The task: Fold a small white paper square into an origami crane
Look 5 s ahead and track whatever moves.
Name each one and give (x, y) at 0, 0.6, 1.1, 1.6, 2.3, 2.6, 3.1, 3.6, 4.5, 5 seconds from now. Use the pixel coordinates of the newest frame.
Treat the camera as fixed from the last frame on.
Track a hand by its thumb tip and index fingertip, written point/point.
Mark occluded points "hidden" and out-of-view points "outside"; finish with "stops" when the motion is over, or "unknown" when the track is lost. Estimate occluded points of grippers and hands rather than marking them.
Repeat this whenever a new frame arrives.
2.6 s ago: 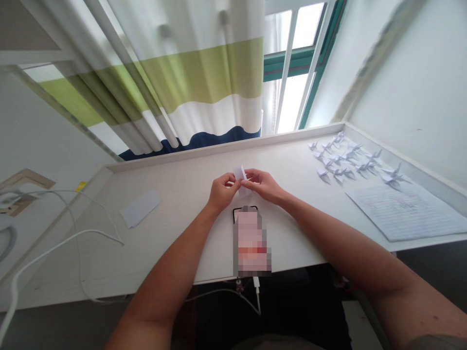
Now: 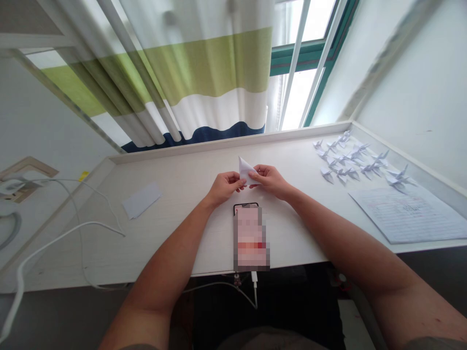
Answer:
small white origami paper: (246, 173) (250, 176) (253, 179) (257, 179) (244, 172) (241, 174) (244, 177) (245, 180) (236, 168) (240, 176)
left hand: (250, 181)/(245, 183) (251, 183)/(247, 186) (252, 186)/(247, 191) (253, 185)/(249, 187) (246, 169)/(240, 178) (244, 172)/(235, 163) (245, 175)/(240, 169) (247, 175)/(245, 175) (230, 161)/(230, 164) (236, 166)/(240, 168)
right hand: (247, 173)/(250, 177) (249, 168)/(252, 175) (252, 166)/(252, 174) (260, 155)/(256, 169) (244, 176)/(250, 185) (243, 177)/(247, 183) (246, 174)/(245, 177) (244, 175)/(246, 178) (252, 164)/(249, 162) (251, 173)/(250, 171)

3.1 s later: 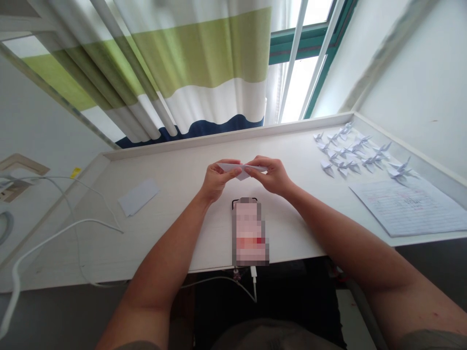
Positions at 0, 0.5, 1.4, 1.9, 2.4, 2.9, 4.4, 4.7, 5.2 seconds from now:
small white origami paper: (242, 171) (242, 175) (233, 163) (238, 171) (239, 160) (246, 159) (243, 165) (244, 168) (243, 171)
left hand: (243, 169)/(238, 163) (245, 169)/(243, 170) (227, 155)/(227, 159) (233, 160)/(238, 163) (238, 164)/(236, 160) (240, 161)/(240, 164) (238, 167)/(233, 161) (239, 167)/(236, 167) (243, 168)/(243, 168)
right hand: (243, 168)/(243, 171) (241, 170)/(244, 173) (250, 158)/(247, 156) (249, 167)/(248, 165) (250, 165)/(252, 161) (247, 171)/(245, 158) (250, 164)/(250, 162) (250, 163)/(251, 164) (244, 168)/(246, 167)

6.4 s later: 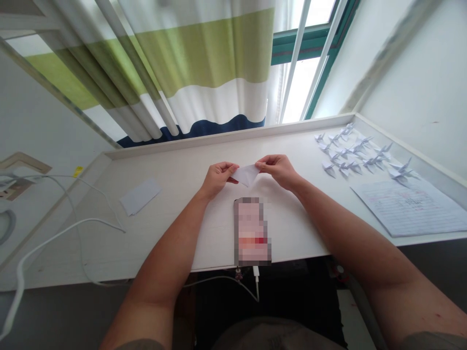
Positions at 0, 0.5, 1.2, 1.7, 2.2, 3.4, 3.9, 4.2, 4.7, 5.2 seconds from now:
small white origami paper: (247, 175) (247, 168) (256, 174) (259, 176) (250, 165) (237, 169) (237, 166) (236, 167) (242, 156) (244, 160)
left hand: (241, 165)/(238, 169) (247, 165)/(246, 173) (259, 181)/(250, 190) (259, 181)/(251, 188) (249, 168)/(244, 177) (234, 154)/(231, 169) (231, 154)/(234, 163) (231, 154)/(234, 164) (245, 163)/(241, 169) (241, 163)/(239, 172)
right hand: (253, 164)/(257, 166) (253, 164)/(254, 165) (251, 166)/(253, 171) (257, 154)/(257, 166) (257, 155)/(257, 170) (247, 172)/(249, 179) (251, 167)/(250, 178) (250, 172)/(251, 177) (255, 162)/(256, 167) (259, 162)/(253, 173)

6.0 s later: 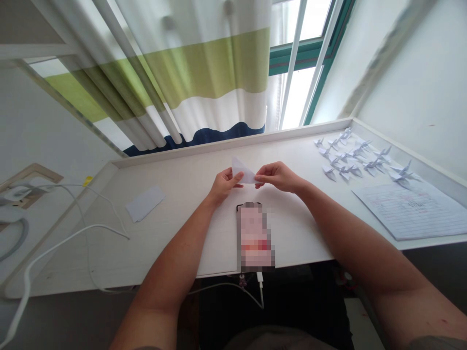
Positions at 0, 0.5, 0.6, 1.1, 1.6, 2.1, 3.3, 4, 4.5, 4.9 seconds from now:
left hand: (246, 173)/(244, 172) (244, 170)/(245, 173) (245, 171)/(245, 174) (246, 174)/(244, 175) (247, 172)/(244, 173) (246, 172)/(244, 173) (250, 179)/(245, 167) (251, 178)/(250, 176) (251, 177)/(250, 179) (249, 177)/(248, 182)
right hand: (253, 178)/(255, 182) (254, 177)/(253, 189) (253, 182)/(251, 190) (255, 183)/(253, 193) (250, 180)/(253, 187) (248, 180)/(251, 185) (252, 175)/(251, 177) (251, 175)/(248, 177) (250, 175)/(251, 180) (251, 176)/(250, 182)

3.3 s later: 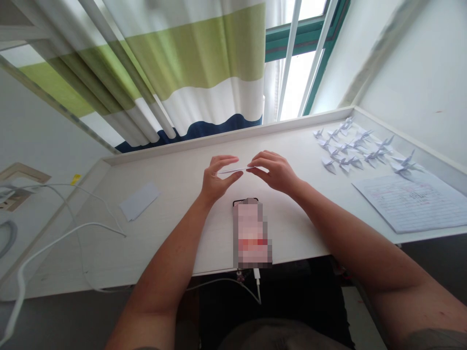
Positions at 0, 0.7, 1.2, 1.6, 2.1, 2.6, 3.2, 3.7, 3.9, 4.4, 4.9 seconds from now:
small white origami paper: (238, 171) (245, 170) (245, 170) (244, 172) (247, 173) (248, 174) (249, 177) (251, 180) (249, 170) (245, 166) (244, 166)
left hand: (245, 174)/(240, 162) (247, 173)/(245, 171) (247, 172)/(246, 174) (245, 172)/(244, 177) (239, 168)/(236, 173) (239, 169)/(235, 181) (244, 174)/(237, 181) (245, 179)/(238, 184) (241, 172)/(237, 178) (238, 170)/(234, 171) (253, 176)/(250, 168)
right hand: (247, 169)/(247, 172) (247, 169)/(244, 172) (246, 170)/(247, 175) (247, 171)/(246, 177) (253, 159)/(256, 166) (255, 155)/(258, 168) (254, 156)/(259, 171) (256, 152)/(262, 172) (258, 151)/(254, 167) (249, 163)/(253, 173) (246, 165)/(252, 173)

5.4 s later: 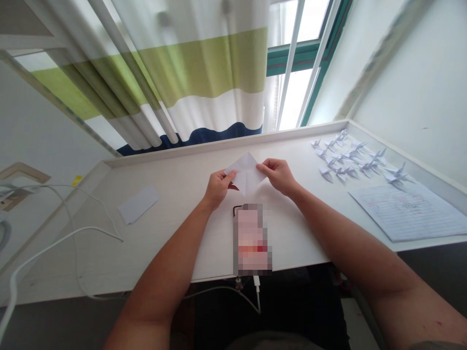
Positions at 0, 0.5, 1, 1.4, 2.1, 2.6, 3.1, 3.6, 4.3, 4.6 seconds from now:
left hand: (240, 170)/(240, 176) (238, 168)/(238, 170) (238, 175)/(234, 155) (246, 177)/(241, 164) (245, 176)/(240, 167) (245, 174)/(241, 168) (245, 173)/(241, 168) (245, 172)/(242, 170) stops
right hand: (254, 165)/(262, 173) (251, 167)/(252, 170) (266, 168)/(257, 164) (250, 173)/(248, 163) (250, 170)/(249, 167) (247, 172)/(246, 171) (245, 172)/(246, 168) (245, 172)/(244, 170) (245, 174)/(244, 175) (245, 173)/(243, 174)

